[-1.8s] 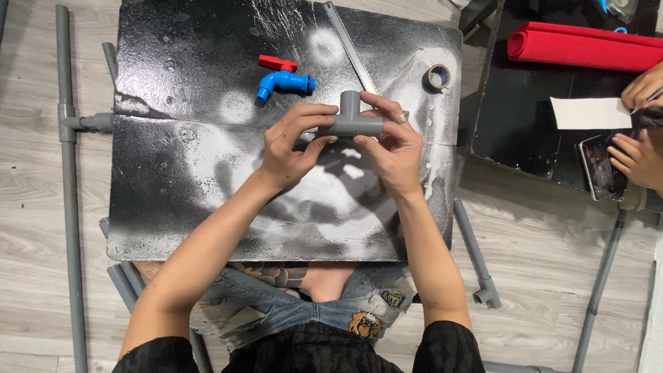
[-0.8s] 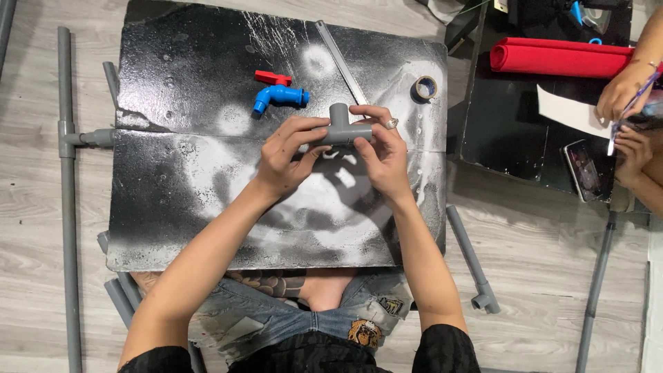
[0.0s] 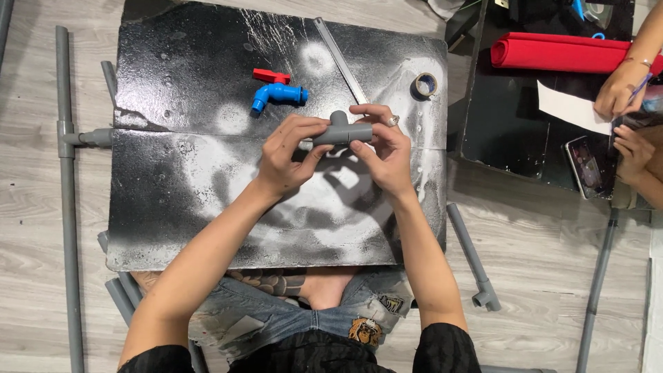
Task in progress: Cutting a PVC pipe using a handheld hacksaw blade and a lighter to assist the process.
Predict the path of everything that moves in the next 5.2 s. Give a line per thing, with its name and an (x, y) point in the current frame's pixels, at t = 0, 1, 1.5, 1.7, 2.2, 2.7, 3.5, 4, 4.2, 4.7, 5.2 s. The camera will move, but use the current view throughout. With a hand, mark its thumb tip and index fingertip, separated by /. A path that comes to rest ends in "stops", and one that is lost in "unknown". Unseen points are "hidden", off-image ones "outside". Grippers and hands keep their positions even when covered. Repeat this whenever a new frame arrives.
grey PVC tee fitting with short pipe: (339, 134) (325, 127) stops
hacksaw blade: (349, 81) (349, 81) (357, 85) (351, 91) (345, 84) (340, 115) (347, 148) (346, 153) (339, 134) (344, 153) (338, 132)
left hand: (333, 140)/(328, 127) (326, 129)/(319, 118) (326, 137)/(318, 118) (325, 134)/(318, 120) (328, 132)/(318, 119) (329, 131)/(319, 118) (330, 129)/(322, 119) (330, 129)/(324, 118) (329, 129)/(324, 121) stops
right hand: (348, 141)/(348, 131) (376, 118)/(376, 121) (384, 147)/(393, 142) (384, 145)/(390, 142) (376, 132)/(378, 141) (364, 169)/(364, 170) (376, 210)/(378, 226) (375, 215)/(379, 231) (369, 196)/(373, 210) (374, 213)/(382, 230) (367, 194)/(373, 209)

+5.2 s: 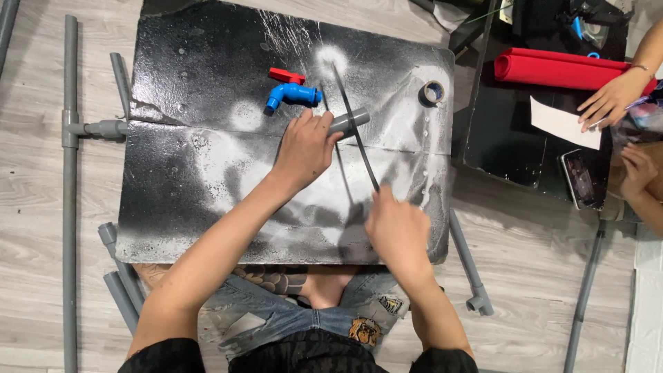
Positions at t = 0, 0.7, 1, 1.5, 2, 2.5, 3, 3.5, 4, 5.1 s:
hacksaw blade: (356, 132) (366, 150) (345, 81) (392, 53) (372, 65) (352, 64) (344, 70) (346, 64) (340, 78) (360, 81)
right hand: (377, 194)/(382, 209) (390, 213)/(396, 227) (359, 148)/(364, 158) (402, 121)/(397, 141) (400, 123)/(401, 125) (391, 124)/(397, 125) (385, 124)/(391, 126) (384, 128)/(385, 130) (382, 141)/(382, 141) (386, 139)/(387, 147)

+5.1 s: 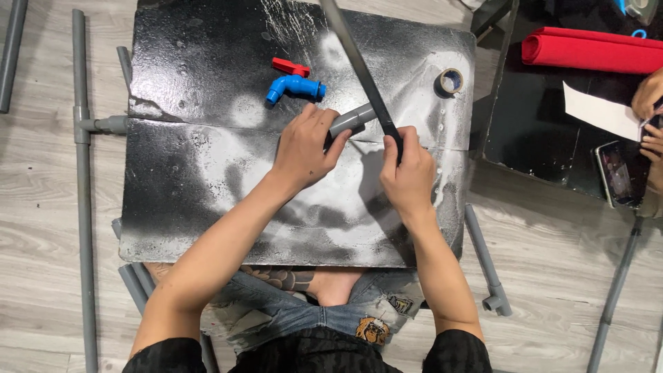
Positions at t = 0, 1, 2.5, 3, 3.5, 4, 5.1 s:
hacksaw blade: (362, 70) (362, 118) (344, 76) (349, 92) (342, 79) (339, 74) (354, 98)
right hand: (389, 135)/(390, 142) (385, 186)/(385, 196) (360, 153)/(368, 153) (364, 162)/(369, 167) (366, 141)/(370, 149) (363, 137)/(369, 145) (374, 167)/(384, 177)

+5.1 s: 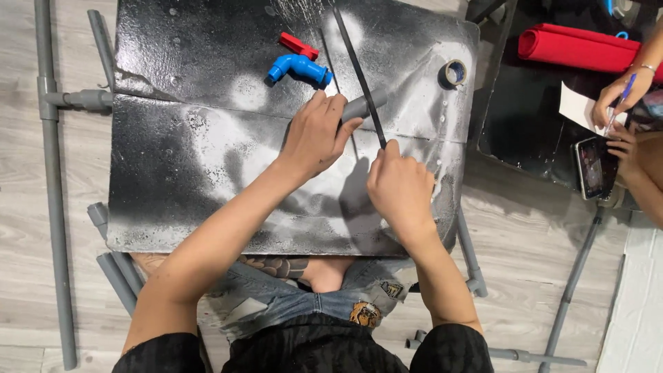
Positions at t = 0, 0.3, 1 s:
hacksaw blade: (362, 81) (371, 118) (374, 130)
right hand: (379, 154)/(387, 165) (387, 184)/(390, 202) (386, 199)/(394, 214)

